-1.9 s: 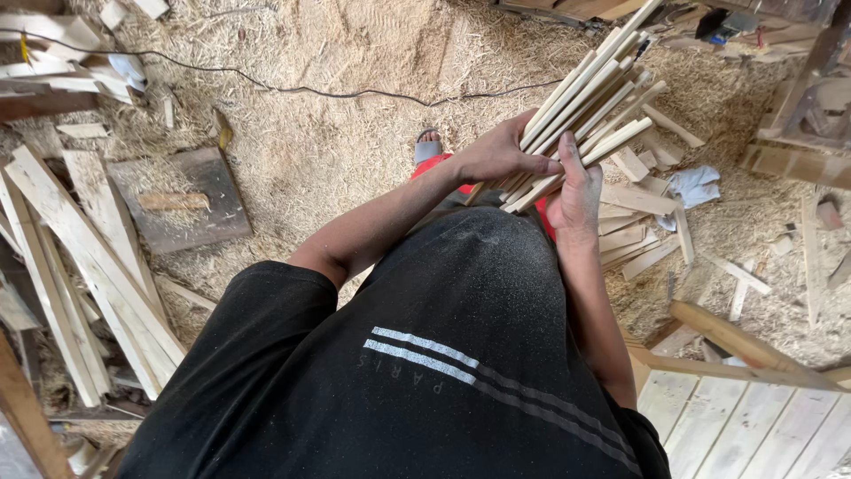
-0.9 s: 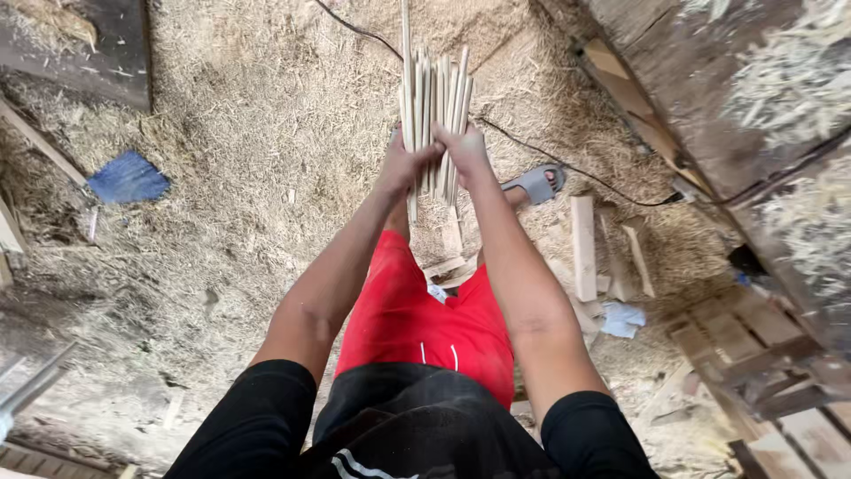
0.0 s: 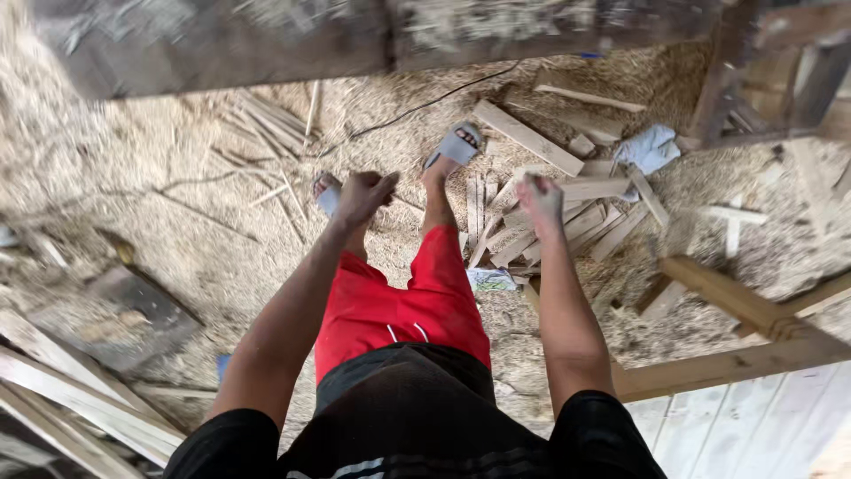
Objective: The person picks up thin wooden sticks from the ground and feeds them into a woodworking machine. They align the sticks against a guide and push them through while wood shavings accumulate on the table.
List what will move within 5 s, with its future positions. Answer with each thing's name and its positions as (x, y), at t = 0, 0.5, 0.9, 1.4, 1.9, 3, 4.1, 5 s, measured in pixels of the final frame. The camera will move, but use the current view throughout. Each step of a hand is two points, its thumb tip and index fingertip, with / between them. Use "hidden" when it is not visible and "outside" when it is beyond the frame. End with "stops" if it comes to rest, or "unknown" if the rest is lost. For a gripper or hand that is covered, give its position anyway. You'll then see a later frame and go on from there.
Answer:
small bunch of thin wooden sticks: hidden hidden hidden hidden hidden hidden (318, 100) (285, 105)
thin electrical wire: hidden (603, 60) (630, 41) (639, 34) (604, 36) hidden hidden hidden
left hand: (395, 176)/(390, 195) (574, 73)/(580, 71) (584, 61)/(586, 56) (597, 61)/(594, 54) (586, 65)/(589, 57) (364, 215)/(359, 221) (279, 174)/(283, 168) (273, 175)/(278, 170)
right hand: (526, 176)/(522, 176) (656, 55)/(661, 44) (655, 31)/(650, 29) (656, 23)/(651, 22) (626, 25)/(618, 25) (642, 91)/(635, 84) (313, 109)/(320, 114) (289, 123)/(291, 116)

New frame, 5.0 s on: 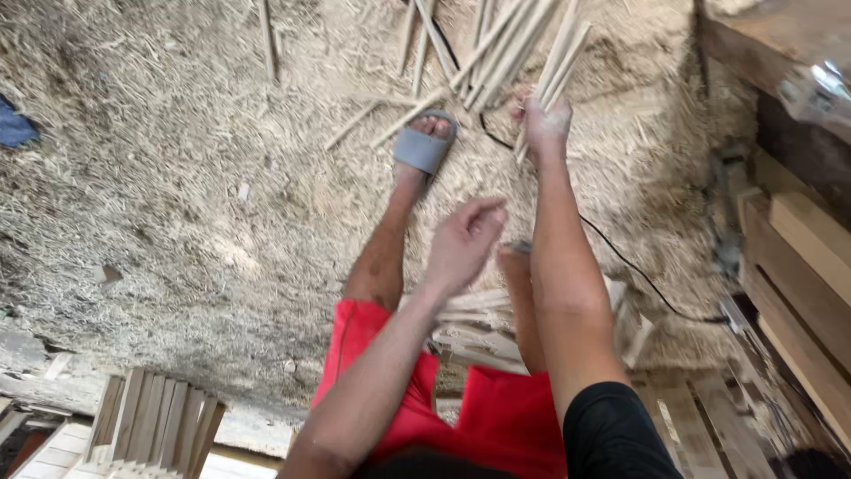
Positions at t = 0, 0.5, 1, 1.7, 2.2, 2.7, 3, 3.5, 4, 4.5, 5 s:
small bunch of thin wooden sticks: (553, 80) outside hidden outside outside outside outside outside outside outside outside
left hand: (500, 217)/(501, 203) outside outside outside outside outside outside outside outside outside outside
right hand: (527, 97)/(535, 89) outside/(668, 430) outside outside outside outside outside outside outside outside outside

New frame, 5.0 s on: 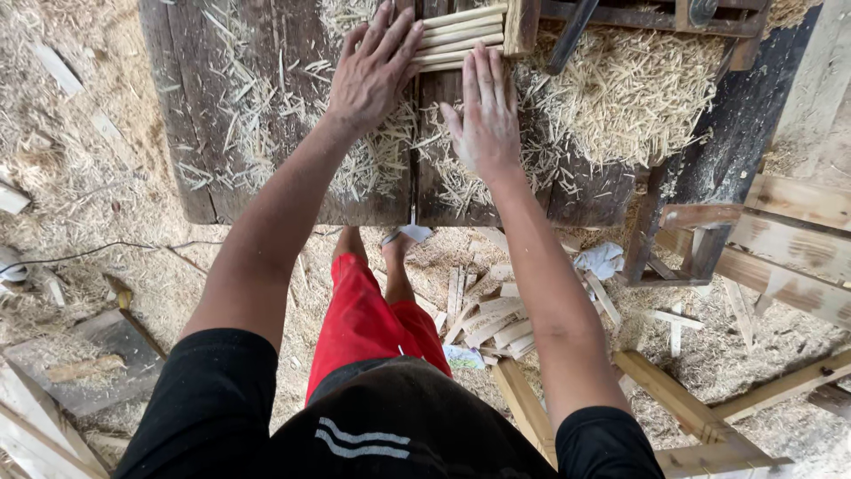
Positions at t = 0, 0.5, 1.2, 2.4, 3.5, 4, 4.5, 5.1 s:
small bunch of thin wooden sticks: (441, 40) (437, 28) (435, 31) (435, 35) (433, 16) (438, 3) outside (408, 63)
left hand: (417, 65)/(417, 20) (418, 53)/outside (426, 56)/outside (427, 60)/outside (428, 41)/outside (427, 27)/outside (430, 3)/outside (415, 87)/(411, 31)
right hand: (442, 104)/(475, 53) (461, 135)/(488, 93) (460, 100)/(493, 50) (463, 103)/(491, 58) (482, 50)/outside (482, 32)/outside (484, 12)/outside (480, 104)/(484, 60)

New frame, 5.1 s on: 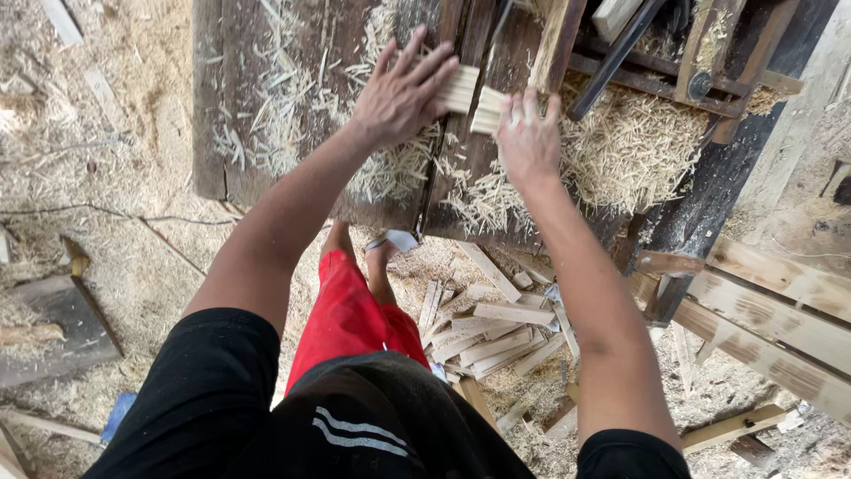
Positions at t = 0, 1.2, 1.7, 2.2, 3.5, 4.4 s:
small bunch of thin wooden sticks: (445, 85) hidden hidden hidden (484, 64) (482, 62)
short cut stick pieces: (495, 112) (507, 277) (464, 316) hidden hidden hidden
right hand: (499, 133)/(509, 95) (504, 266)/(505, 258) (465, 319)/(473, 323) (518, 295)/(518, 287) (467, 237)/(472, 224) (505, 102)/(534, 56)

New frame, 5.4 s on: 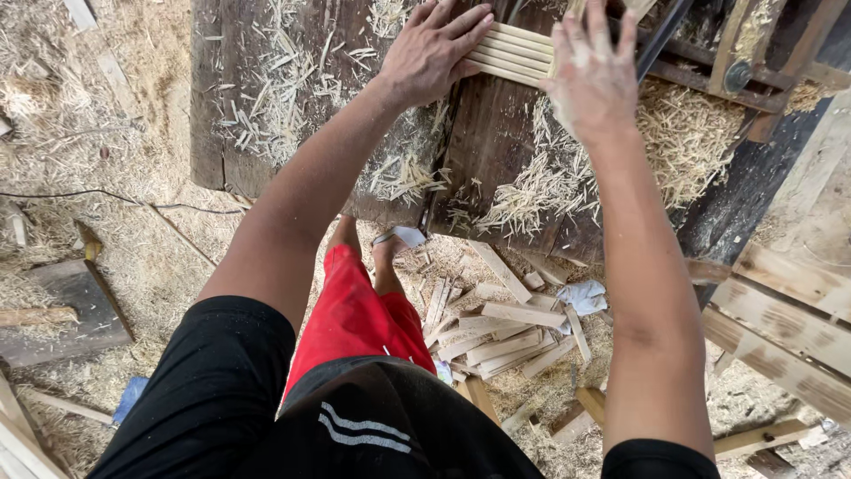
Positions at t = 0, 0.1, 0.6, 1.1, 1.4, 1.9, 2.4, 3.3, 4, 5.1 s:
small bunch of thin wooden sticks: (503, 53) (495, 51) (497, 41) (504, 26) (508, 14) (497, 61) (467, 151) (435, 325) (372, 388) (418, 294)
left hand: (480, 69)/(489, 15) (480, 70)/(490, 16) (483, 59)/(494, 6) (488, 47)/outside (491, 33)/outside (470, 68)/(491, 27) (444, 147)/(452, 117) (146, 245)/(141, 235) (259, 365)/(258, 351) (372, 268)/(367, 267)
right hand: (534, 81)/(557, 21) (525, 88)/(545, 29) (526, 79)/(547, 27) (531, 64)/(553, 10) (534, 48)/outside (546, 82)/(540, 46) (492, 170)/(504, 144) (433, 313)/(436, 309) (379, 375)/(375, 373) (416, 297)/(420, 299)

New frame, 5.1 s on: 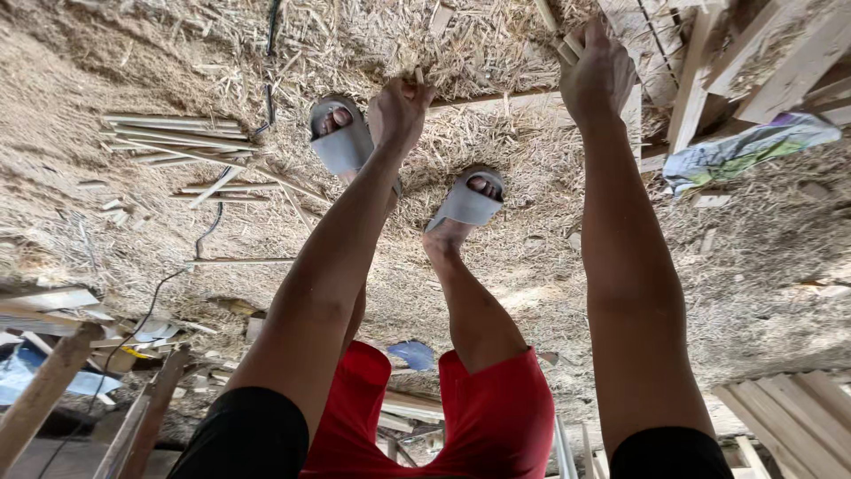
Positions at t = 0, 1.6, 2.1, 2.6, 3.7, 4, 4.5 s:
small bunch of thin wooden sticks: (564, 37) (558, 205) outside outside outside outside outside
left hand: (427, 89)/(418, 97) (500, 215)/(483, 213) outside unknown
right hand: (566, 45)/(580, 40) (652, 298)/(597, 220) outside unknown

